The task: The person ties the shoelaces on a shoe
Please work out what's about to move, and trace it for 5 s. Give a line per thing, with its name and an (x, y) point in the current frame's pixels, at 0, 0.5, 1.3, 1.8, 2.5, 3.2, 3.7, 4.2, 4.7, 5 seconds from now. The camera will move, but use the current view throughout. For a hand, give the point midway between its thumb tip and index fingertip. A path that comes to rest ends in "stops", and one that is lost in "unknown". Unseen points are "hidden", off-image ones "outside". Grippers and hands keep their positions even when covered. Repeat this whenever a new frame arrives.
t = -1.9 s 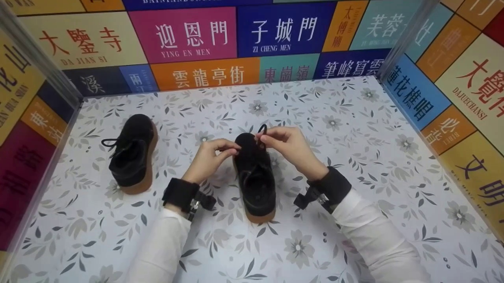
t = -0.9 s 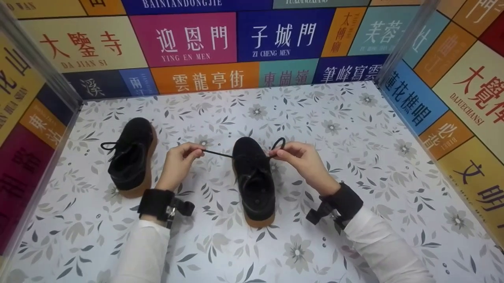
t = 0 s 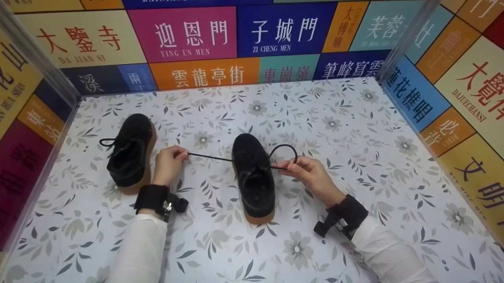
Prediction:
black shoelace: (251, 164) (252, 165) (252, 164) (252, 163) (251, 158) (253, 154) (255, 150) (254, 144) stops
left hand: (192, 150) (190, 156) (204, 173) (235, 161) (239, 159) (249, 151) (256, 145) (262, 143) stops
right hand: (294, 165) (296, 169) (284, 147) (275, 143) (264, 135) (261, 132) (258, 133) stops

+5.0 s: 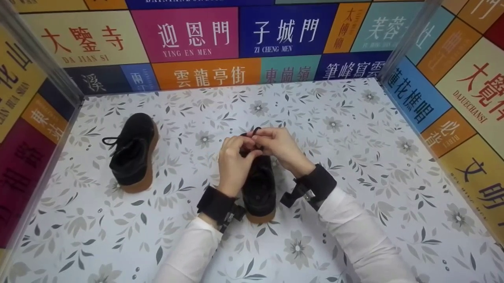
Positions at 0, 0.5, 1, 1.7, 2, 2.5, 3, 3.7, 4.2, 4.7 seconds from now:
black shoelace: (254, 143) (252, 142) (249, 144) (254, 149) (254, 149) (253, 151) (248, 149) (243, 152) (246, 156) (248, 154)
left hand: (263, 143) (262, 145) (263, 146) (261, 146) (261, 146) (259, 146) (248, 138) (225, 146) (237, 149) (247, 147)
right hand: (257, 134) (253, 135) (255, 136) (262, 148) stops

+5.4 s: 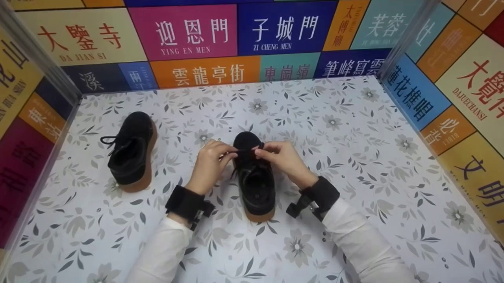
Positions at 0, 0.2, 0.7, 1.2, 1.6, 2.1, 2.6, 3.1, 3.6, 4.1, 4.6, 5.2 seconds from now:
black shoelace: (247, 153) (246, 152) (246, 151) (250, 149) (254, 148) (256, 149) (256, 149) stops
left hand: (243, 148) (243, 148) (243, 145) (250, 141) (256, 141) (260, 141) (260, 145) (259, 145) (260, 147) stops

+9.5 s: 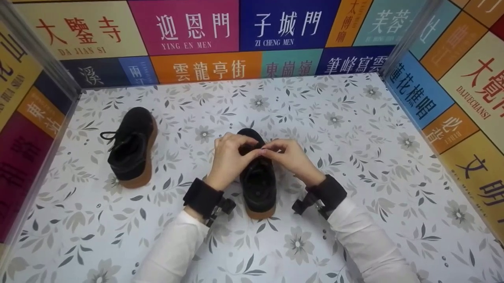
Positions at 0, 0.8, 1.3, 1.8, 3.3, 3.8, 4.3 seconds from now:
black shoelace: (260, 153) (258, 153) (256, 157) stops
left hand: (265, 144) (253, 142) (246, 148) (240, 154) (237, 162) (240, 164) (246, 171)
right hand: (265, 147) (274, 145) (281, 149) (281, 152) (281, 158) (278, 156) (283, 156)

